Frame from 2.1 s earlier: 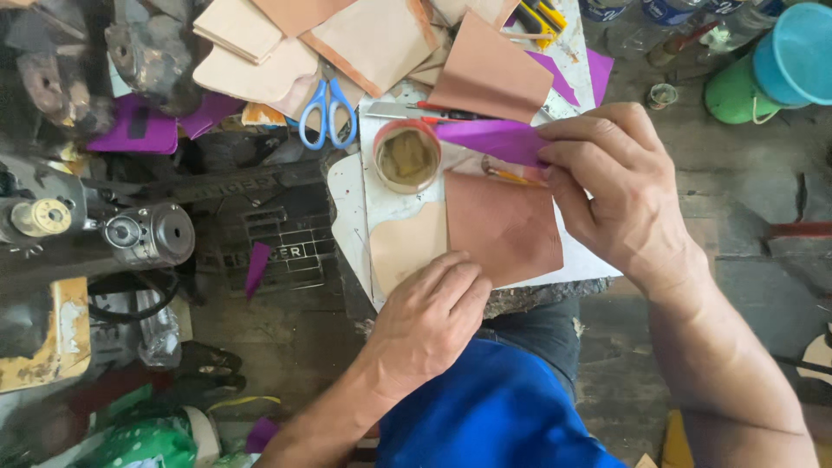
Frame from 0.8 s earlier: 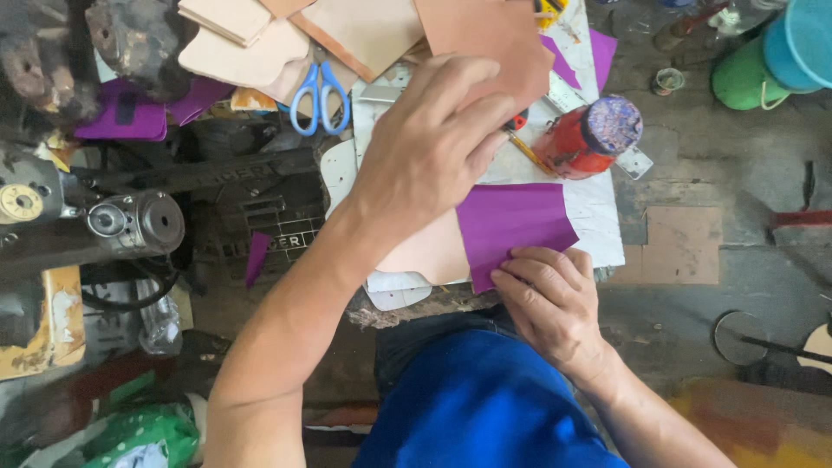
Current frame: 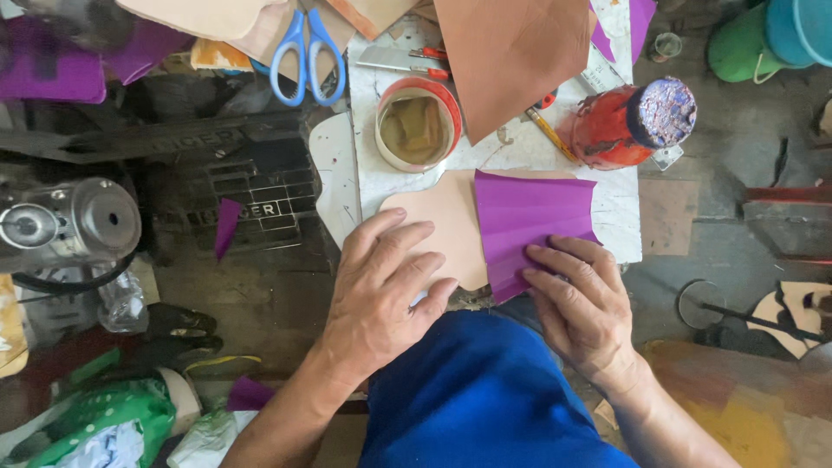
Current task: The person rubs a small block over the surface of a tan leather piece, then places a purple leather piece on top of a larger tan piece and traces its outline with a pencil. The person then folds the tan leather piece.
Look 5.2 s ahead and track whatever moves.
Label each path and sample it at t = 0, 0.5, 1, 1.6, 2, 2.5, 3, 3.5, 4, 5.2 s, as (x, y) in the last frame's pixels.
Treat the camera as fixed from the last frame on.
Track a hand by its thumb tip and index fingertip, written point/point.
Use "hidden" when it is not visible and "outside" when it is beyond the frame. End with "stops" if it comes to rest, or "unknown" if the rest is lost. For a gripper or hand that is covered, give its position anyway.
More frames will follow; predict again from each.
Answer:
large rounded pale tan leather piece: (455, 227) (459, 224) (459, 222) (455, 221) (454, 223) (457, 220) (453, 206) (449, 197) stops
left hand: (454, 271)/(438, 262) (452, 269)/(438, 265) (454, 268)/(439, 265) (453, 269)/(438, 267) (454, 269)/(437, 269) (458, 265)/(445, 258) (457, 264)/(456, 251) (448, 273)/(467, 241) (447, 272)/(464, 243) (460, 276)/(467, 254)
right hand: (532, 283)/(525, 273) (534, 275)/(527, 265) (535, 268)/(530, 260) (527, 268)/(523, 259) (527, 268)/(523, 260) (527, 265)/(524, 260) (526, 263)/(522, 258) (526, 261)/(521, 256) (524, 265)/(521, 258) (528, 277)/(532, 270)

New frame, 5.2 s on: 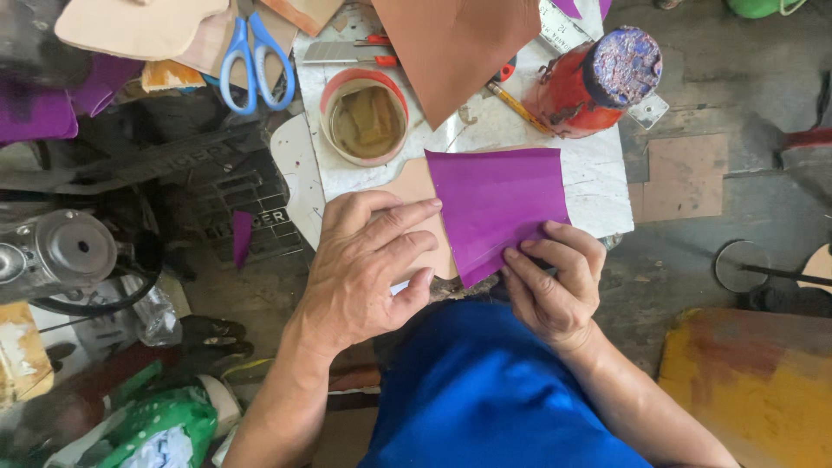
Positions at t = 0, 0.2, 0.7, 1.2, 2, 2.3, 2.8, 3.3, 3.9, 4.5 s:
purple leather pattern piece: (498, 208) (502, 219) (520, 207) (654, 226) (610, 226) (510, 212) (505, 212) (502, 203) stops
tan and brown trapezoid leather piece: (455, 45) (455, 45) (455, 45) (455, 45) (510, 212) (495, 148) stops
large rounded pale tan leather piece: (419, 189) (419, 189) (430, 211) (416, 182) stops
left hand: (428, 270)/(433, 247) (434, 271)/(433, 246) (428, 276)/(415, 244) outside (497, 279)/(496, 285) (467, 291)/(460, 273) (460, 265)/(453, 202) (460, 261)/(449, 194) (444, 255)/(447, 188) (461, 264)/(448, 190)
right hand: (506, 262)/(509, 255) (506, 260)/(509, 253) (529, 262)/(541, 257) (678, 297)/(680, 292) (605, 291)/(619, 278) (520, 273)/(516, 268) (506, 273)/(503, 266) (501, 265)/(501, 260) stops

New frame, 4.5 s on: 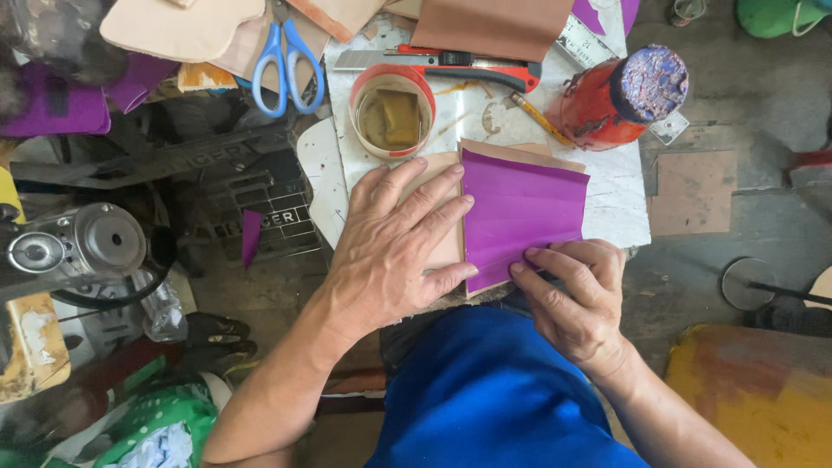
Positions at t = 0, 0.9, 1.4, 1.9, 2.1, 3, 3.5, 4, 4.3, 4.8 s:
purple leather pattern piece: (520, 214) (524, 218) (521, 218) (525, 219) (512, 217) (503, 202) (517, 229) (530, 230) (527, 232) (523, 235)
yellow pencil: (539, 120) (539, 120) (539, 120) (539, 120) (523, 106) hidden hidden hidden (563, 204) (508, 185)
left hand: (478, 272)/(468, 198) (478, 269)/(474, 203) (479, 269)/(478, 200) (500, 262)/(523, 228) (496, 269)/(524, 233) (523, 280)/(527, 255) (524, 279)/(529, 248) stops
right hand: (523, 274)/(513, 269) (527, 278)/(522, 267) (554, 285)/(559, 266) (572, 206)/(572, 195) (548, 155)/(540, 155) (531, 179)/(535, 159) (536, 213)/(535, 204) (579, 231)/(534, 211) (565, 189)/(552, 197) (484, 198)/(475, 193)

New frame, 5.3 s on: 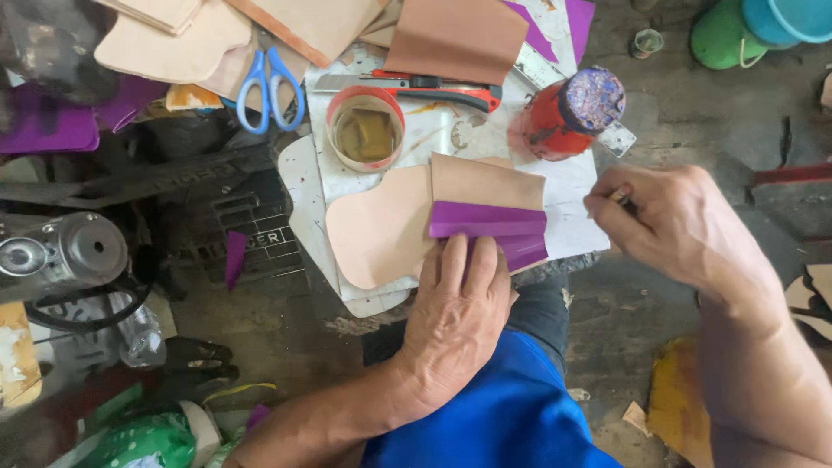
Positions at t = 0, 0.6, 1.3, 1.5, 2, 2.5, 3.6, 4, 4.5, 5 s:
purple leather pattern piece: (494, 231) (507, 234) (512, 221) (514, 216) (517, 210) (518, 213) (505, 211) (507, 209) (504, 206) (498, 203)
yellow pencil: (621, 199) (629, 247) (608, 259) (608, 258) (574, 247) (477, 272) (590, 263) (584, 260) (511, 290) (548, 274)
left hand: (507, 290)/(494, 254) (499, 281)/(486, 255) (502, 258)/(478, 256) (499, 239)/(479, 254) (487, 219)/(484, 234) (489, 225)/(496, 219) (510, 256)/(537, 243) (508, 256)/(518, 260) (487, 245)/(499, 263) (495, 248)/(497, 264)
right hand: (585, 203)/(596, 212) (610, 242)/(603, 251) (588, 256)/(578, 263) (591, 252)/(578, 257) (547, 243)/(548, 238) (456, 273)/(448, 260) (572, 262)/(567, 260) (558, 255)/(560, 251) (482, 290)/(479, 280) (524, 275)/(523, 266)

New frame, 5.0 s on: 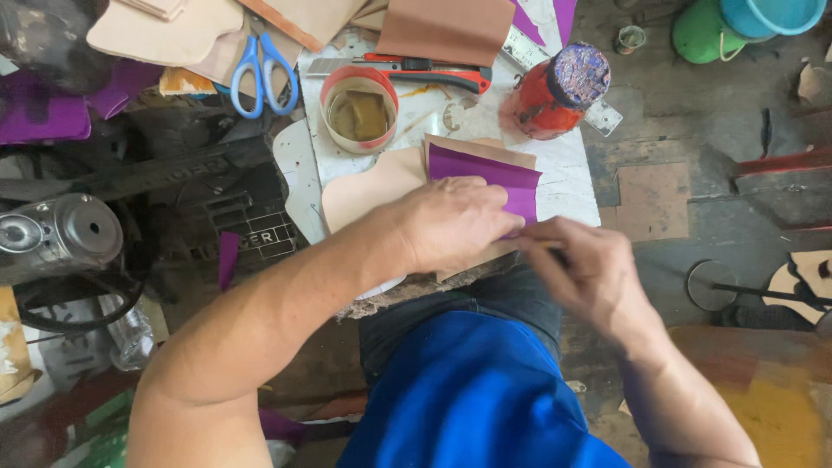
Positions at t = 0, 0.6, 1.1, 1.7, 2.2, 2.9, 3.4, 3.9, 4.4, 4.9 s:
purple leather pattern piece: (494, 179) (468, 179) (481, 187) (476, 193) (468, 190) (499, 205) (489, 193) outside (399, 18) (399, 18)
tan and brown trapezoid leather piece: (481, 257) (481, 257) (481, 257) (481, 257) (481, 257) (481, 257) (481, 257) (481, 257) (478, 205) (536, 234)
yellow pencil: (546, 243) (532, 181) (531, 188) (528, 158) (470, 150) (629, 114) (610, 73) (526, 88) (442, 103) (442, 103)
left hand: (493, 223)/(495, 240) (510, 244)/(530, 214) (503, 244)/(525, 219) (497, 249)/(521, 219) (516, 233)/(507, 211) (479, 168)/(495, 159) (470, 150)/(472, 146) outside (429, 231)/(432, 213) (465, 248)/(439, 168)
right hand: (522, 247)/(520, 238) (525, 179)/(512, 152) (520, 189)/(512, 167) (502, 160)/(499, 159) (448, 151)/(446, 150) (644, 86)/(620, 71) (601, 69)/(583, 101) (429, 81)/(462, 74) (497, 197)/(521, 139) (572, 206)/(579, 197)

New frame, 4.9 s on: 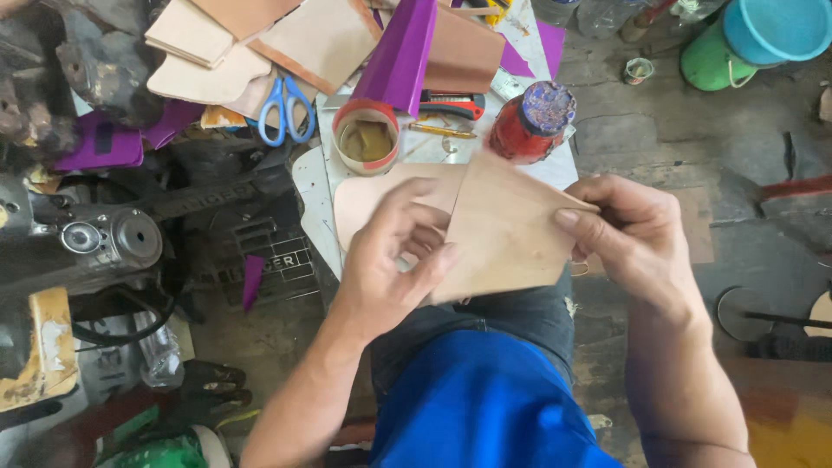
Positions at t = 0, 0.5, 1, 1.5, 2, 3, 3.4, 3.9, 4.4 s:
tan and brown trapezoid leather piece: (504, 231) (517, 256) (524, 274) (532, 268) (522, 262) (529, 279) (546, 280) (537, 278) (536, 272)
left hand: (454, 253)/(432, 183) (506, 239)/(507, 216) (516, 243)/(517, 228) (496, 231)/(505, 212) (478, 232)/(485, 213) (507, 236)/(512, 251) (525, 285)/(505, 288) (528, 282)/(498, 286) (540, 259)/(515, 271)
right hand: (557, 217)/(563, 209) (539, 238)/(550, 230) (536, 244)/(548, 234) (549, 229)/(557, 221) (563, 226)/(556, 211) (572, 231)/(553, 225) (609, 290)/(566, 253) (547, 283)/(539, 275) (554, 267)/(553, 269)

